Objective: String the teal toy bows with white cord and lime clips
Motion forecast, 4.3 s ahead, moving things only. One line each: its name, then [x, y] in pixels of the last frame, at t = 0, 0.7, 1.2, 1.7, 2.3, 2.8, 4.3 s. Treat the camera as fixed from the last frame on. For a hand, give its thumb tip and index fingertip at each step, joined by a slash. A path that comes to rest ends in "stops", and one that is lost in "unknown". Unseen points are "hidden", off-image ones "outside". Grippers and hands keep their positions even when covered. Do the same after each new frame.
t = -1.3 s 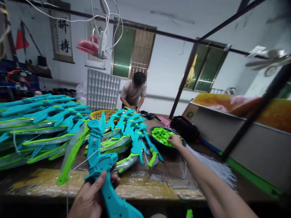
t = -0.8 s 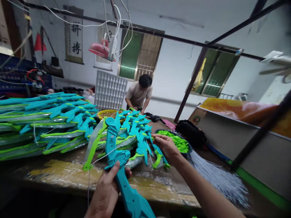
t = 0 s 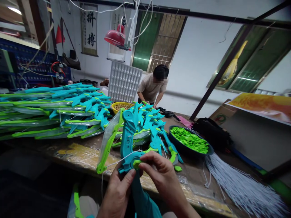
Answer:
teal and lime toy bow: [131, 162] [133, 165] [135, 166] [137, 165] [143, 156] [139, 142] [141, 169]
lime plastic clip: [136, 163] [140, 165] [140, 165] [140, 168] [146, 158] hidden hidden
lime plastic clip: [178, 168] [178, 168] [178, 168] [178, 168] [178, 168] [178, 168] [158, 183]
left hand: [133, 165]/[132, 156] [135, 167]/[129, 158] [137, 164]/[138, 163] [138, 168]/[136, 161] [147, 157]/[143, 156] [132, 137]/[142, 148] [139, 151]/[143, 201]
right hand: [139, 164]/[140, 163] [137, 166]/[136, 157] [138, 165]/[139, 158] [144, 168]/[142, 159] [151, 157]/[150, 155] [178, 168]/[176, 166] [164, 177]/[157, 177]

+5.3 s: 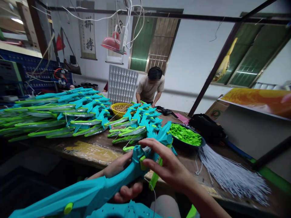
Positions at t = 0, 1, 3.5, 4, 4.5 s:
teal and lime toy bow: [139, 160] [136, 181] [106, 106] [111, 108] hidden
lime plastic clip: [143, 163] [140, 188] hidden hidden hidden
left hand: [136, 149]/[138, 191] [148, 199]/[143, 196] [109, 109]/[110, 103] [121, 108]/[120, 107] [123, 122]/[122, 115]
right hand: [144, 160]/[139, 146] [141, 198]/[135, 174] [165, 168]/[158, 157] unknown

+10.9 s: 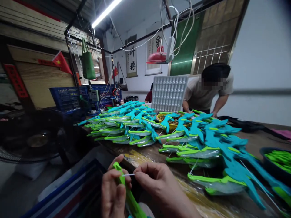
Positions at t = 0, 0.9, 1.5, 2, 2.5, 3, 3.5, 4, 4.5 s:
teal and lime toy bow: [131, 203] outside outside outside outside outside outside outside outside
white cord: [129, 175] [112, 194] [107, 202] [129, 187] [148, 173] [147, 185] [146, 198] [150, 208] outside
left hand: [120, 180]/[121, 176] [102, 188]/[109, 195] [105, 187]/[112, 192] [123, 177]/[131, 179] [143, 182]/[148, 186] [147, 191]/[145, 187] [148, 198]/[150, 204] [144, 199]/[145, 208] [146, 202]/[148, 211]
right hand: [131, 173]/[133, 182] [123, 187]/[123, 199] [118, 188]/[121, 205] [131, 193]/[122, 179] [152, 154]/[153, 161] [148, 194]/[152, 201] [145, 203]/[154, 199] [152, 203]/[153, 217] [150, 204]/[153, 207]

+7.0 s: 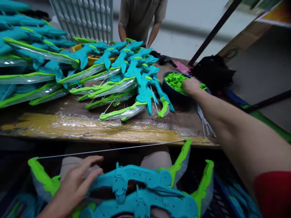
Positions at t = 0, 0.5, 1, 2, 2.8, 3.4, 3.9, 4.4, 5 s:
teal and lime toy bow: [119, 182] [115, 190] hidden [65, 129] hidden [65, 139] [78, 105] [71, 114] [99, 123]
lime plastic clip: hidden hidden hidden hidden hidden hidden [75, 100] [80, 110] [105, 124]
white cord: [111, 150] [111, 145] hidden hidden hidden hidden outside hidden [24, 118]
left hand: [98, 167]/[100, 157] [114, 189]/[111, 187] unknown
right hand: [184, 78]/[182, 82] [196, 67]/[197, 71] unknown

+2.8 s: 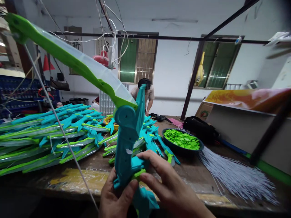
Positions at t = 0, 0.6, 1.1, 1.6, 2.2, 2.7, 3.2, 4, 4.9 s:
teal and lime toy bow: [131, 171] [129, 171] [131, 158] [129, 162] [133, 168] [137, 162] [128, 160] hidden [132, 184]
lime plastic clip: [139, 174] [135, 174] [131, 156] [132, 160] [136, 169] [134, 160] hidden hidden hidden
lime plastic clip: hidden hidden hidden hidden hidden hidden hidden [130, 178] [136, 186]
white cord: [70, 148] [80, 153] [110, 150] [106, 156] [109, 164] [130, 145] [130, 187] hidden hidden
left hand: [134, 176]/[127, 162] [133, 172]/[125, 165] [135, 156]/[134, 155] [134, 159]/[134, 161] [136, 166]/[132, 166] [134, 157]/[135, 163] [124, 152]/[138, 157] unknown
right hand: [142, 174]/[136, 159] [139, 172]/[135, 166] [132, 153]/[137, 154] [132, 159]/[139, 162] [142, 158]/[143, 160] [173, 141]/[176, 139] [175, 135]/[175, 135] [135, 181]/[131, 178] [135, 200]/[133, 183]

